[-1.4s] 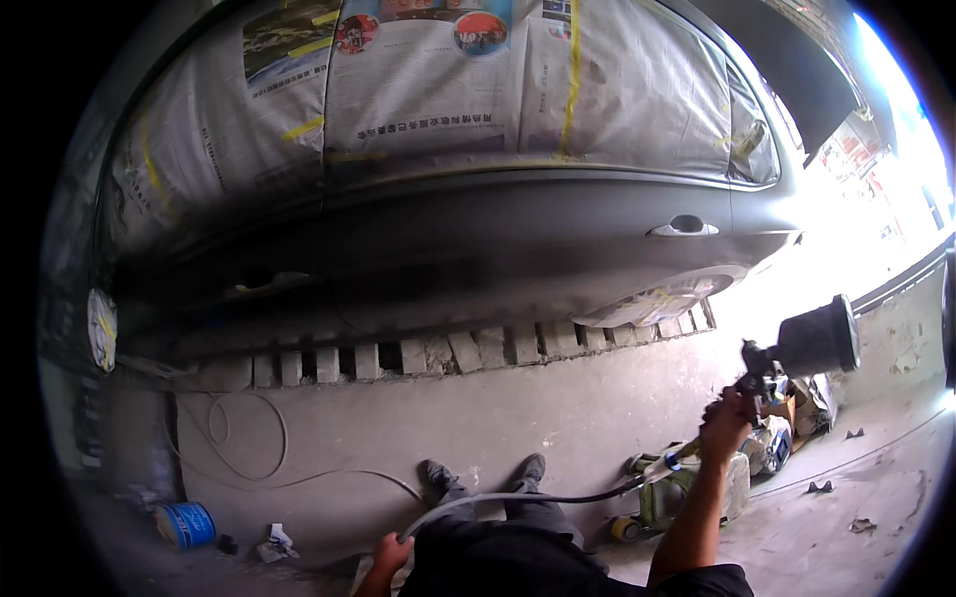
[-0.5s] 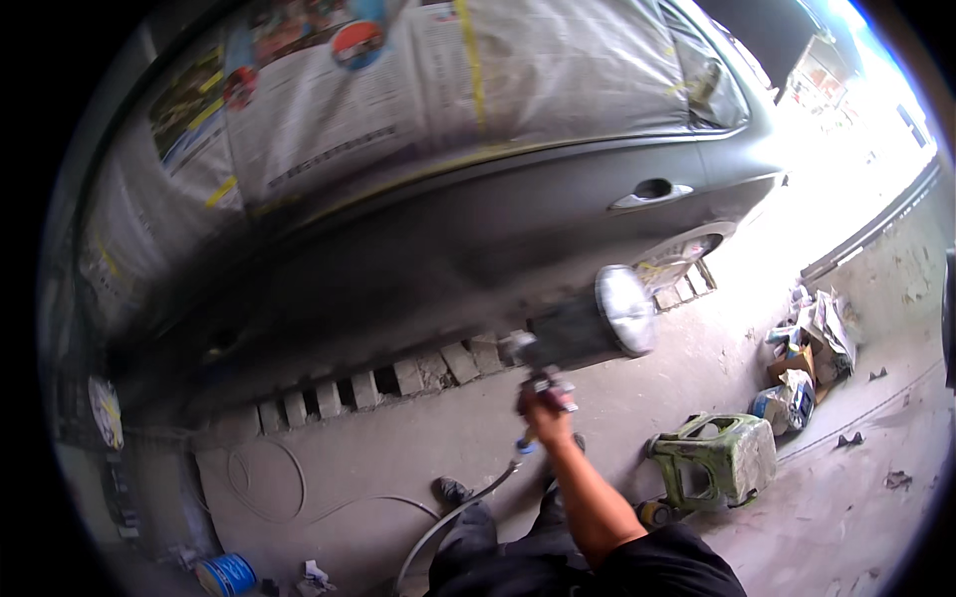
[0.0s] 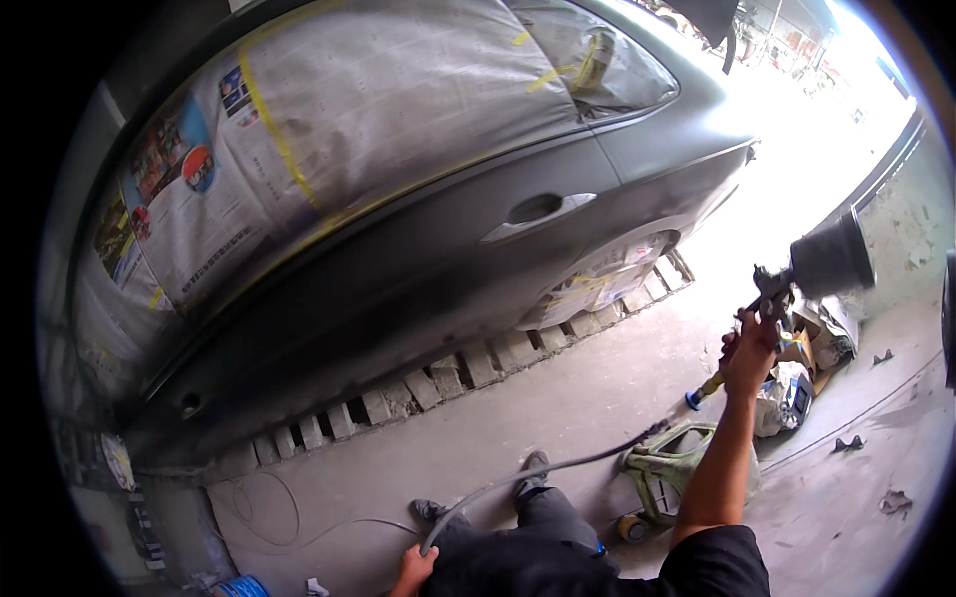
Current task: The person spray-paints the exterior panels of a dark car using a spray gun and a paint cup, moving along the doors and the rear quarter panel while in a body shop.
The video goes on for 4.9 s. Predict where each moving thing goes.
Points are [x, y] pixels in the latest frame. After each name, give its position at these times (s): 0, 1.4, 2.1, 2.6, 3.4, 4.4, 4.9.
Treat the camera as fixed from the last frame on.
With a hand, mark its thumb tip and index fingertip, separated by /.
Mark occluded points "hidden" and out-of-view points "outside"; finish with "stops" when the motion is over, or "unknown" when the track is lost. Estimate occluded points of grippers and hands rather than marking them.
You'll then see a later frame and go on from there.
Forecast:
spray gun with paint cup: [807, 273] [790, 196] [770, 307] [565, 448] [450, 495] [669, 395] [339, 515]
gray air hose: [515, 478] [546, 446] [551, 452] [470, 526] [403, 557] [467, 498] [377, 585]
left hand: [439, 550]/[427, 554] [456, 485]/[441, 484] [496, 522]/[479, 529] [467, 555]/[453, 565] [380, 596]/outside [420, 571]/[414, 571] outside
right hand: [747, 315]/[739, 317] [727, 282]/[728, 282] [718, 323]/[718, 316] [558, 429]/[556, 423] [420, 476]/[417, 466] [611, 400]/[616, 386] [335, 503]/[336, 501]

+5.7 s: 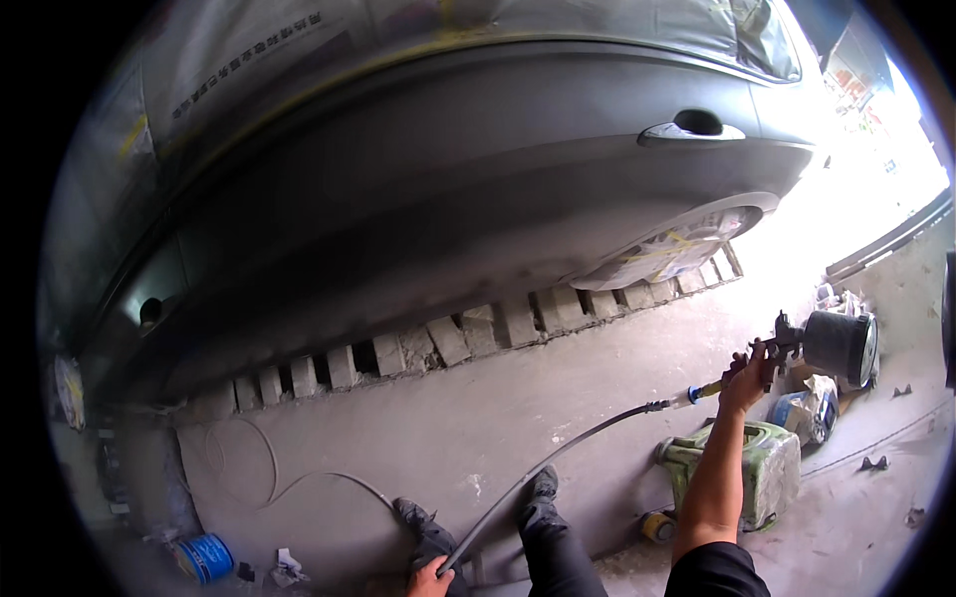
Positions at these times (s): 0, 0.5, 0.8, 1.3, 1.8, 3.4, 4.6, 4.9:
spray gun with paint cup: [819, 346] [436, 506] [505, 404] [787, 360] [441, 437] [565, 374] [619, 375] [701, 374]
gray air hose: [530, 473] [390, 546] [391, 506] [513, 437] [374, 478] [417, 463] [435, 452] [458, 455]
left hand: [454, 572]/[446, 559] [366, 587]/[360, 589] [347, 562]/[342, 563] [417, 472]/[412, 466] [346, 499]/[339, 493] [356, 494]/[349, 487] [371, 487]/[364, 484] [400, 481]/[394, 473]
right hand: [763, 342]/[752, 347] [412, 483]/[408, 480] [435, 442]/[436, 434] [736, 360]/[728, 363] [433, 431]/[431, 431] [501, 398]/[499, 396] [555, 388]/[555, 385] [645, 375]/[644, 375]

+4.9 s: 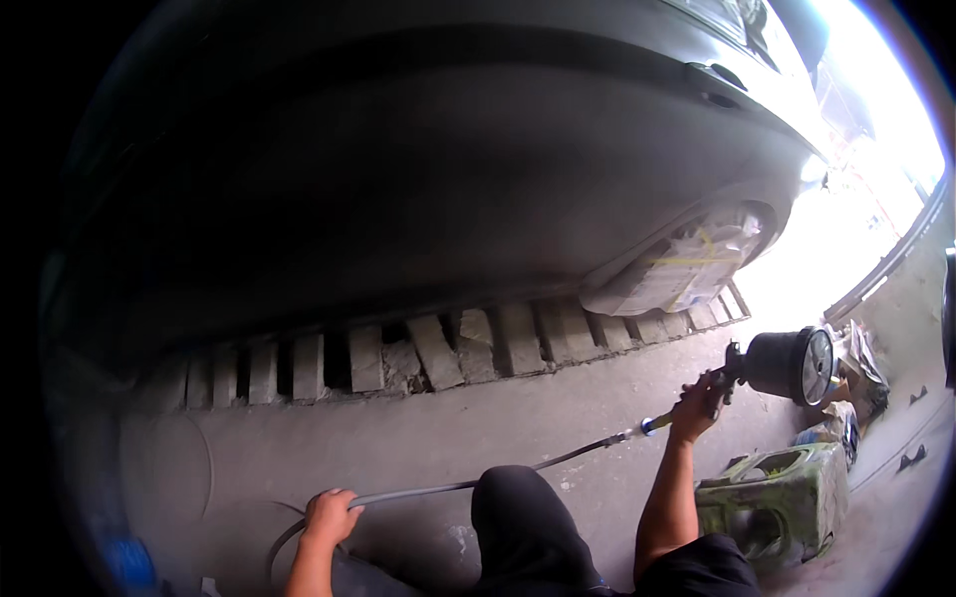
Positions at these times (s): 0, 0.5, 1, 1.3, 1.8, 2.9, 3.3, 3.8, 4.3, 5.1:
spray gun with paint cup: [765, 367] [344, 448] [727, 386] [603, 356] [486, 374] [504, 341] [702, 379] [409, 358] [656, 393] [420, 357]
gray air hose: [448, 487] [321, 523] [423, 501] [399, 506] [388, 507] [339, 529] [412, 491] [322, 549] [370, 513] [317, 556]
left hand: [361, 509]/[354, 497] [312, 518]/[304, 511] [344, 513]/[337, 505] [324, 514]/[321, 509] [298, 519]/[295, 513] [238, 539]/[230, 532] [309, 508]/[299, 500] [231, 567]/[220, 561] [282, 538]/[273, 532] [237, 586]/[228, 583]
right hand: [700, 377]/[697, 380] [402, 437]/[394, 410] [657, 401]/[659, 397] [553, 399]/[562, 390] [474, 416]/[466, 400] [462, 402]/[466, 400] [643, 390]/[639, 393] [397, 422]/[401, 415] [601, 409]/[598, 416] [410, 416]/[413, 415]

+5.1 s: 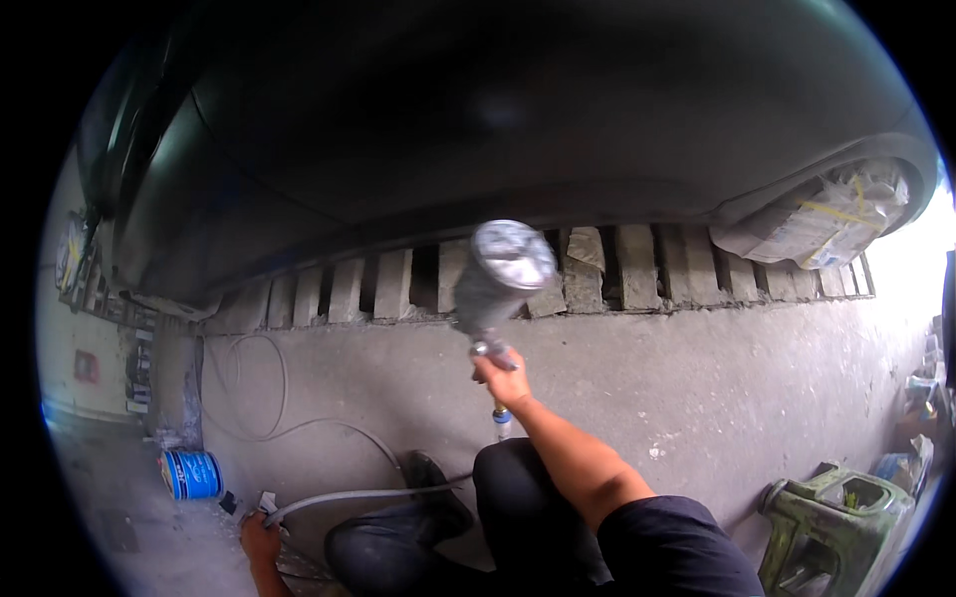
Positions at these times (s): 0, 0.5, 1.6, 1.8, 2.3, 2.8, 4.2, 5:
spray gun with paint cup: [499, 284] [829, 387] [798, 341] [693, 325] [795, 357] [660, 339] [622, 379] [460, 312]
gray air hose: [366, 494] [454, 450] [452, 398] [413, 419] [446, 418] [358, 425] [344, 436] [347, 444]
left hand: [276, 522]/[269, 518] [350, 471]/[337, 460] [348, 391]/[334, 386] [333, 384]/[322, 379] [342, 382]/[329, 378] [250, 388]/[246, 389] [253, 406]/[245, 406] [284, 421]/[280, 415]
right hand: [480, 355]/[485, 353] [777, 378]/[768, 380] [733, 359]/[727, 368] [638, 374]/[633, 380] [726, 369]/[726, 368] [599, 373]/[594, 376] [559, 385]/[553, 382] [438, 384]/[444, 368]

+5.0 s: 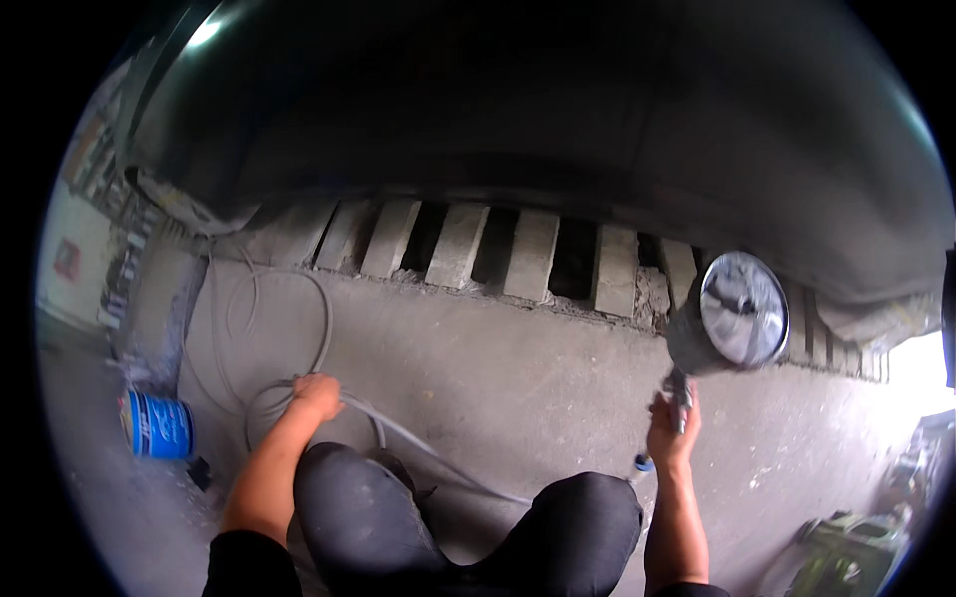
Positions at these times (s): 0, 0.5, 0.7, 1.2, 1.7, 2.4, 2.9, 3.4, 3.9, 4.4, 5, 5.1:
spray gun with paint cup: [720, 322] [525, 341] [420, 331] [365, 340] [646, 383] [814, 392] hidden hidden [898, 454] [897, 401] [883, 343] [874, 340]
gray air hose: [430, 451] [399, 442] [361, 438] [361, 435] [431, 432] [476, 440] [571, 473] [686, 473] [710, 440] [720, 473] [775, 464] [774, 467]
left hand: [337, 404]/[329, 394] [305, 418]/[300, 412] [281, 431]/[276, 426] [271, 427]/[265, 418] [333, 402]/[326, 394] [358, 392]/[348, 379] [334, 409]/[308, 399] [458, 580]/outside [629, 585]/outside outside [797, 579]/[779, 592] [799, 577]/[780, 590]
right hand: [662, 398]/[673, 379] [566, 367]/[567, 336] [467, 341]/[462, 311] [422, 333]/[419, 307] [638, 420]/[653, 392] [775, 439]/[788, 432] [862, 544]/[866, 535] [881, 548]/[877, 545] [891, 466]/[894, 455] [896, 434]/[893, 426] [884, 384]/[880, 386] [875, 381]/[871, 384]

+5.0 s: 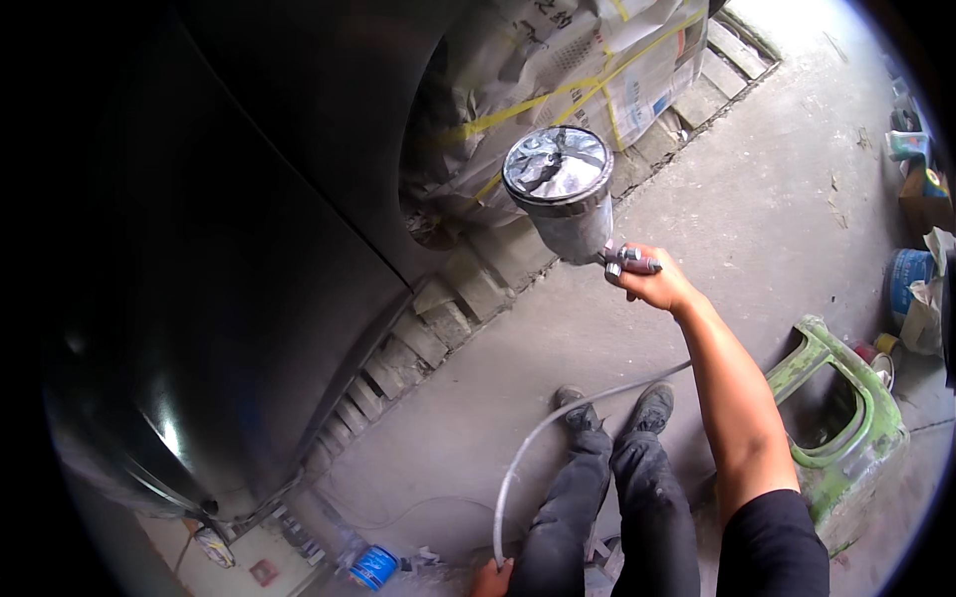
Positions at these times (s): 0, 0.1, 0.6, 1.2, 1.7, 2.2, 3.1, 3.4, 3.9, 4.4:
spray gun with paint cup: [571, 206] [564, 204] [756, 220] [537, 425] [656, 493] [685, 412] hidden hidden hidden hidden
gray air hose: [541, 427] [542, 429] [523, 413] [514, 498] [529, 464] [519, 464] [569, 428] [598, 437] [565, 423] [608, 363]
left hand: [511, 562]/[503, 565] [511, 561]/[504, 564] [511, 568]/[502, 573] [519, 582]/[510, 582] [517, 582]/[509, 582] [504, 579]/[496, 579] [526, 561]/[527, 570] [527, 582]/[527, 588] [512, 577]/[514, 578] [559, 561]/[554, 557]
right hand: [613, 277]/[618, 273] [605, 271]/[612, 267] [692, 313]/[690, 300] [608, 419]/[592, 385] [645, 470]/[651, 449] [634, 497]/[640, 470] unknown

